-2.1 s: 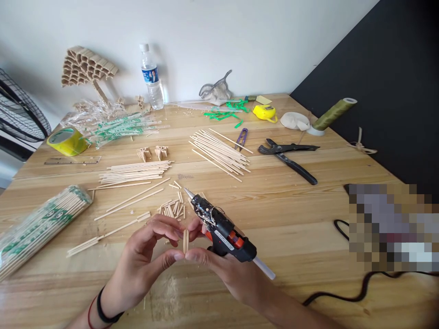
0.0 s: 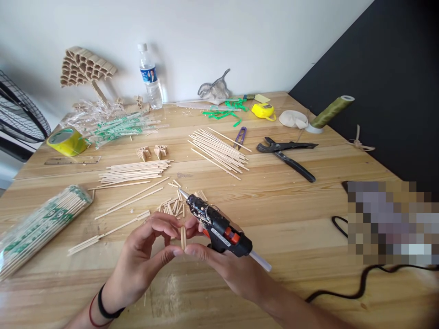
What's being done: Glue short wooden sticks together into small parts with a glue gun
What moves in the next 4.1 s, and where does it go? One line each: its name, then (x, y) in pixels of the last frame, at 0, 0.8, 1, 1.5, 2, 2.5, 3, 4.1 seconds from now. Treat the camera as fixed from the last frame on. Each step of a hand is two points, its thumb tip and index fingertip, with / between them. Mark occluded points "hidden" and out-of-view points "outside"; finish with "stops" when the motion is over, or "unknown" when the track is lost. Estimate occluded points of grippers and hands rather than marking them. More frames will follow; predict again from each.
black hot glue gun: (217, 226) (215, 223) (216, 225) (218, 224) (220, 233) (219, 240) (218, 241) (219, 235)
small panel of glued short sticks: (183, 239) (183, 236) (182, 236) (180, 234) (161, 221) (162, 224) stops
left hand: (179, 245)/(177, 238) (181, 247)/(187, 225) (181, 246)/(186, 226) (179, 244)/(181, 225) (155, 230)/(165, 214) (157, 235)/(166, 215) stops
right hand: (182, 246)/(188, 225) (184, 242)/(191, 230) (186, 243)/(192, 230) (193, 232)/(193, 231) (194, 241)/(202, 249) (194, 252)/(187, 250) (194, 249)/(188, 252) (194, 240)/(204, 253)

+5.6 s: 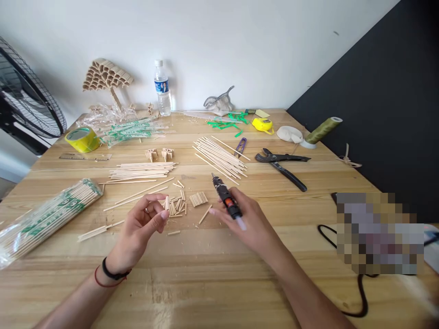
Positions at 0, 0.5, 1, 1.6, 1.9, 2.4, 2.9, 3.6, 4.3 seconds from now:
black hot glue gun: (226, 197) (193, 241) (181, 255) (182, 245) (184, 240) (180, 244) (192, 232) (184, 245) (200, 225)
small panel of glued short sticks: (166, 204) (145, 190) (137, 186) (139, 188) stops
left hand: (167, 210)/(167, 198) (148, 196)/(144, 188) (140, 189)/(136, 184) (139, 191)/(139, 185) (133, 194)/(141, 187) (132, 194)/(141, 187) (134, 194)/(141, 188) stops
right hand: (211, 207)/(225, 207) (194, 247)/(187, 240) (188, 260)/(175, 254) (187, 241)/(181, 246) (190, 240)/(178, 240) (186, 241)/(181, 245) (200, 235)/(190, 235) (190, 240)/(183, 246) (198, 234)/(192, 225)

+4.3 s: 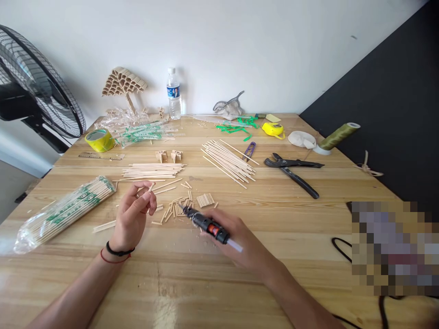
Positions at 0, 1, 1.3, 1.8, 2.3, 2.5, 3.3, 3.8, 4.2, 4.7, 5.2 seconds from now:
black hot glue gun: (207, 225) (228, 222) (227, 222) (224, 222) (223, 221) (224, 221) (233, 214) (224, 218) (214, 225) (234, 205) (222, 205)
small panel of glued short sticks: (151, 188) (194, 224) (194, 224) (193, 224) (193, 225) (194, 225) (171, 200) (168, 196) (175, 201) (183, 212) (199, 249)
left hand: (150, 192)/(152, 185) (193, 235)/(195, 217) (192, 234)/(194, 217) (192, 235)/(195, 220) (193, 235)/(195, 221) (193, 235)/(195, 221) (169, 204)/(174, 196) (164, 199)/(170, 193) (172, 207)/(174, 196) (181, 220)/(181, 208) (193, 254)/(203, 247)
right hand: (205, 233)/(200, 225) (199, 230)/(203, 220) (197, 231)/(200, 215) (197, 233)/(200, 218) (198, 232)/(201, 220) (198, 231)/(201, 219) (215, 213)/(216, 227) (209, 219)/(214, 231) (199, 231)/(208, 238) (214, 207)/(217, 216) (209, 216)/(217, 216)

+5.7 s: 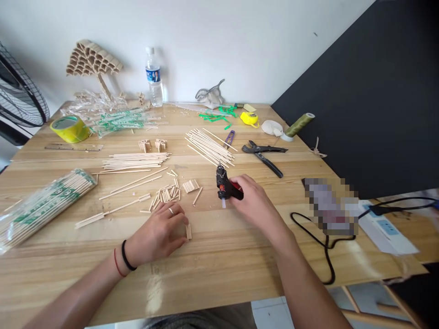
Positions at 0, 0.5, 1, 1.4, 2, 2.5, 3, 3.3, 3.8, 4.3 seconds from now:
black hot glue gun: (225, 185) (230, 197) stops
small panel of glued short sticks: (189, 232) (205, 265) (204, 274) (204, 273) (203, 271) (203, 273) (204, 271) (204, 271) (200, 256) (177, 201)
left hand: (186, 237)/(189, 229) (200, 269)/(207, 259) (198, 279)/(208, 261) (196, 277)/(210, 263) (197, 272)/(205, 270) (198, 275)/(204, 270) (200, 276)/(206, 276) (201, 276)/(206, 268) (197, 261)/(197, 253) (176, 204)/(175, 201)
right hand: (229, 194)/(225, 186) (224, 251)/(219, 240) (208, 281)/(201, 266) (209, 280)/(202, 265) (207, 277)/(201, 264) (209, 278)/(206, 267) (208, 276)/(204, 267) (210, 273)/(205, 267) (227, 250)/(226, 269) (193, 190)/(189, 196)

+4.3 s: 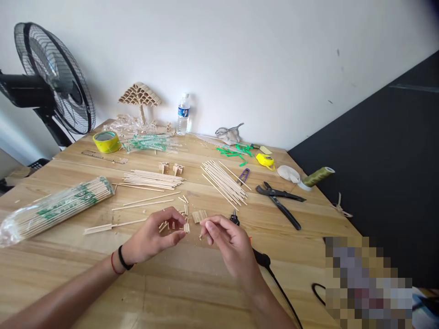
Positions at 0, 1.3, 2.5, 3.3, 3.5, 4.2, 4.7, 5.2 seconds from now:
small panel of glued short sticks: (187, 228) (193, 239) (191, 240) (196, 246) (197, 246) (194, 241) (188, 241) (185, 237)
left hand: (186, 231)/(185, 228) (186, 248)/(193, 225) (186, 249)/(190, 233) (186, 245)/(194, 234) (187, 246)/(195, 234) (188, 247)/(193, 236) (185, 250)/(187, 239) (183, 242)/(183, 236)
right hand: (206, 220)/(201, 226) (194, 250)/(193, 232) (191, 252)/(190, 231) (193, 256)/(195, 236) (194, 257)/(197, 237) (189, 254)/(195, 234) (185, 257)/(186, 233) (237, 213)/(234, 231)

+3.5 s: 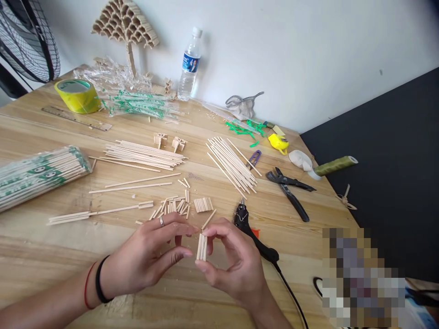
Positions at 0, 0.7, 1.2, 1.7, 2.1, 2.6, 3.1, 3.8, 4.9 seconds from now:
black hot glue gun: (247, 227) (247, 227) (247, 227) (247, 227) (246, 232) (269, 229) (225, 224) (227, 229) (228, 233)
small panel of glued short sticks: (202, 248) (199, 242) (190, 241) (187, 236) (186, 232) (184, 229) (175, 212) stops
left hand: (188, 248)/(200, 234) (191, 251)/(198, 236) (186, 252)/(189, 239) (184, 243)/(183, 234) (186, 242)/(182, 233) (183, 236)/(180, 228) (173, 219)/(174, 211) (173, 216)/(173, 211) (171, 210)/(178, 207)
right hand: (197, 259)/(203, 238) (192, 260)/(200, 233) (187, 267)/(189, 232) (261, 210)/(251, 230) (265, 236)/(259, 237) (260, 237)/(259, 222) (216, 235)/(208, 236) (216, 238)/(211, 241) (217, 241)/(216, 247)

